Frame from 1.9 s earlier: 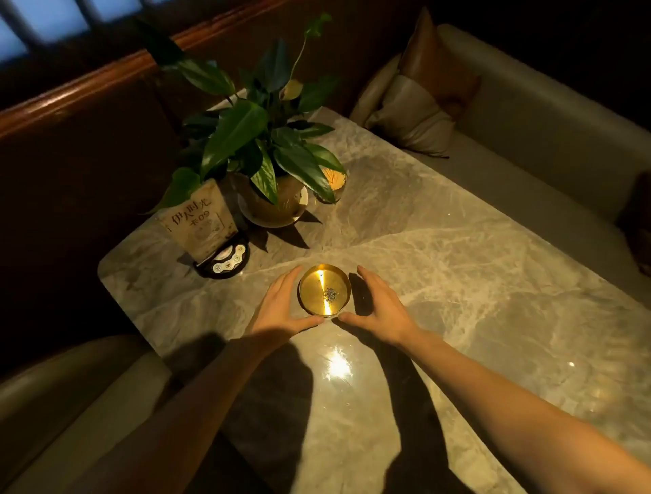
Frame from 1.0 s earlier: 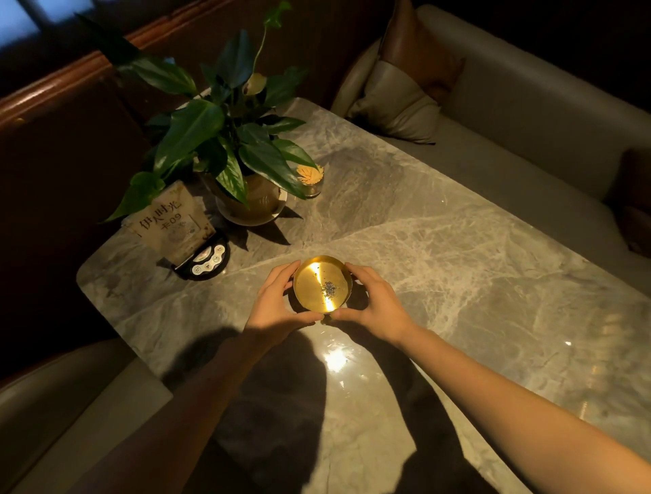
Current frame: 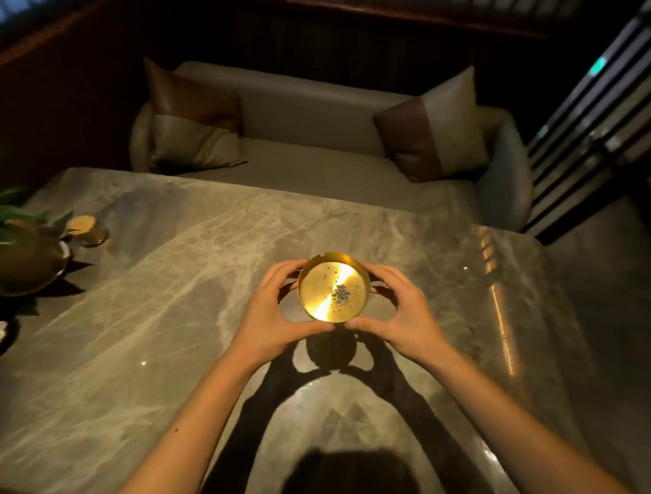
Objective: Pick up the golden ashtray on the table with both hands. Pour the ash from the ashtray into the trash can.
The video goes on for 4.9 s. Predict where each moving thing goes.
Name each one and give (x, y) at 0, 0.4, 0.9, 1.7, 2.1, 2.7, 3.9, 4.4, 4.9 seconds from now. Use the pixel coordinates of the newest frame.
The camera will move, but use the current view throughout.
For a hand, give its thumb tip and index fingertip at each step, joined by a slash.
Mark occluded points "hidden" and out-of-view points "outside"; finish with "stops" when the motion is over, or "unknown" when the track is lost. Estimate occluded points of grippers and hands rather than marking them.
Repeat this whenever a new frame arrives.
golden round ashtray: (334, 288) (476, 308) (492, 312) (621, 332) outside outside (619, 412) (562, 409) (533, 404)
left hand: (342, 330)/(323, 262) (485, 354)/(458, 278) (490, 352)/(470, 278) (624, 373)/(593, 302) outside outside (642, 434)/(593, 402) (579, 424)/(540, 405) (541, 412)/(509, 403)
right hand: (351, 325)/(365, 264) (484, 350)/(499, 284) (500, 353)/(515, 291) (632, 375)/(641, 312) outside outside (646, 432)/(620, 403) (582, 421)/(565, 404) (549, 410)/(539, 403)

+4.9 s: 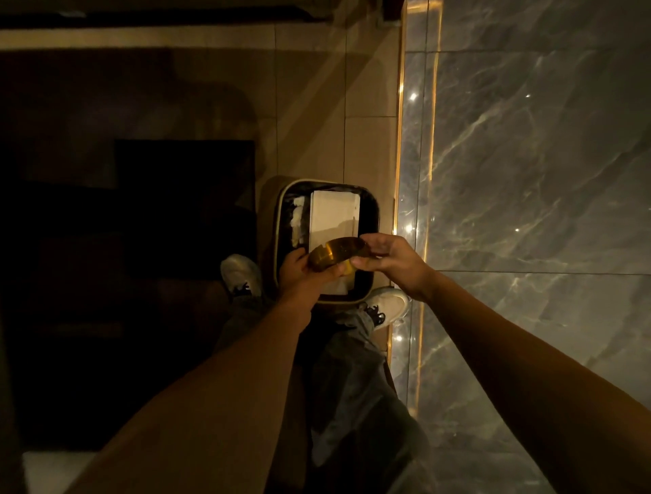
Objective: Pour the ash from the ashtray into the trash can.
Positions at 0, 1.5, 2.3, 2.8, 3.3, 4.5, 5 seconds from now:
golden round ashtray: (339, 254) (330, 240) (336, 240) (338, 244) (336, 241) (338, 247) (336, 247)
left hand: (342, 270)/(307, 252) (334, 267)/(307, 228) (339, 271)/(315, 213) (342, 269)/(322, 216) (339, 271)/(324, 212) (340, 279)/(326, 220) (340, 279)/(323, 223)
right hand: (357, 265)/(352, 251) (354, 233)/(348, 237) (361, 241)/(349, 240) (363, 246)/(351, 244) (374, 278)/(344, 236) (343, 284)/(339, 246) (343, 281)/(340, 242)

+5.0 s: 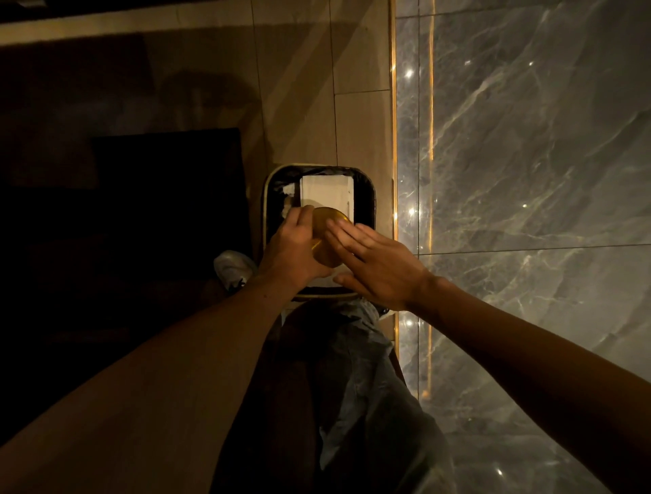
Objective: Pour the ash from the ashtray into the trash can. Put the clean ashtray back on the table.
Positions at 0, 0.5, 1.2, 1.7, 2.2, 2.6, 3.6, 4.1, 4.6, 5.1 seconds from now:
golden round ashtray: (328, 235) (328, 237) (326, 236) (329, 237) (338, 257) (357, 267) (435, 302) hidden hidden hidden
left hand: (334, 271)/(312, 210) (339, 273)/(314, 212) (345, 273)/(317, 214) (341, 272)/(315, 210) (360, 289)/(316, 234) (357, 262)/(326, 253) (460, 410)/(389, 236) unknown
right hand: (337, 273)/(331, 230) (336, 272)/(331, 229) (338, 270)/(332, 226) (344, 257)/(340, 219) (357, 260)/(346, 234) (376, 260)/(361, 263) (517, 251)/(473, 261) unknown

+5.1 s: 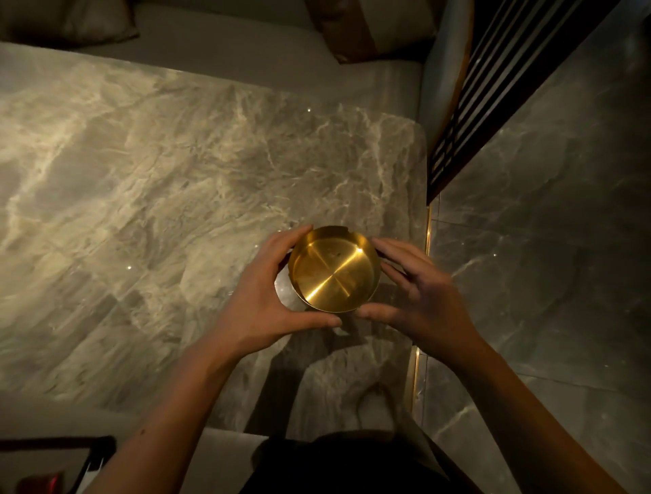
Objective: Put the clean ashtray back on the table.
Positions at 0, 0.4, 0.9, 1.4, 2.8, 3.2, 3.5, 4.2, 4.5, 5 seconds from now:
golden round ashtray: (334, 269) (301, 309) (145, 290) outside outside outside outside outside outside outside
left hand: (337, 323)/(313, 230) (307, 371)/(273, 264) (139, 356)/(126, 242) outside outside outside outside outside outside outside
right hand: (354, 320)/(366, 244) (331, 359)/(337, 270) (177, 333)/(196, 247) outside/(6, 180) outside outside outside outside outside outside

